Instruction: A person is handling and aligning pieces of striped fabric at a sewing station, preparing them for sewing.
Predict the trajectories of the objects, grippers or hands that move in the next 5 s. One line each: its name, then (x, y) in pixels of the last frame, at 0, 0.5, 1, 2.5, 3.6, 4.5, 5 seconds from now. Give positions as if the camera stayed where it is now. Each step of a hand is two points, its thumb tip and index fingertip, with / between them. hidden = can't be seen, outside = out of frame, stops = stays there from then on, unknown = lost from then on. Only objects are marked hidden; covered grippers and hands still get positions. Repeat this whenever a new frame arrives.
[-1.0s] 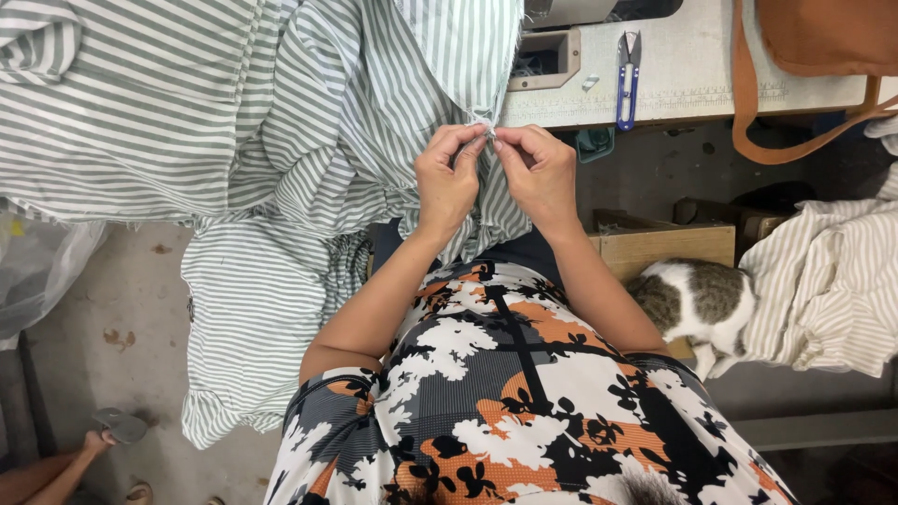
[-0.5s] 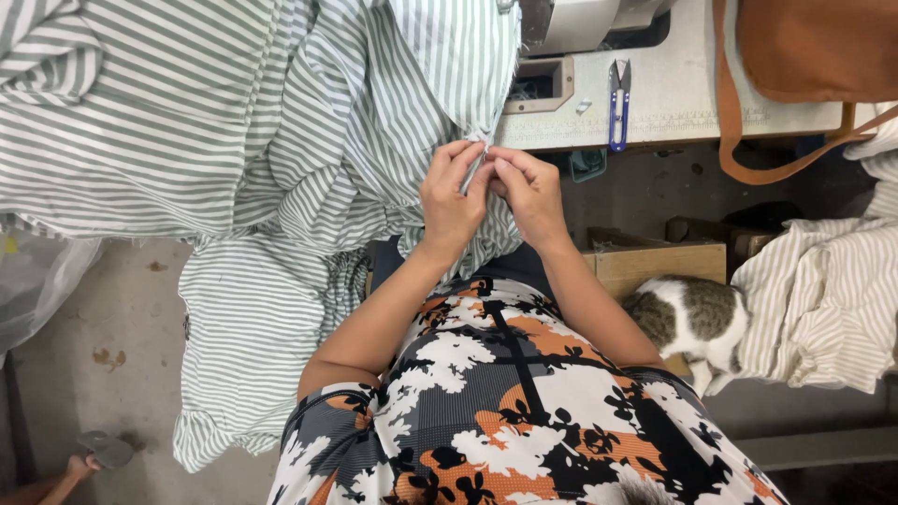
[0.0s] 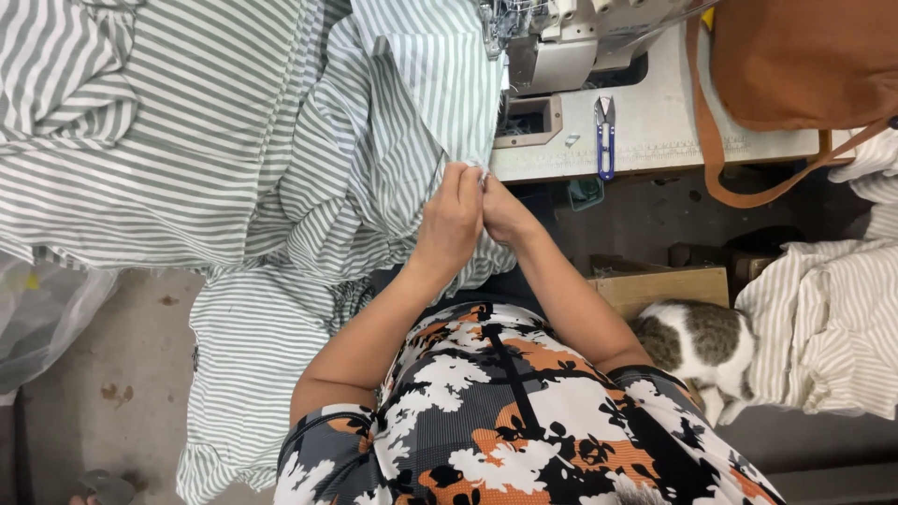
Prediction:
left hand: (478, 182)/(480, 176) (480, 186)/(485, 188) (479, 184)/(483, 186) (483, 186)/(488, 187) (487, 113)/(501, 87) (432, 124)/(441, 117) (465, 79)/(465, 71)
right hand: (488, 149)/(478, 136) (503, 144)/(498, 144) (500, 146)/(505, 140) (495, 123)/(499, 124) (501, 133)/(498, 145) (504, 117)/(499, 118) (500, 116)/(500, 122)

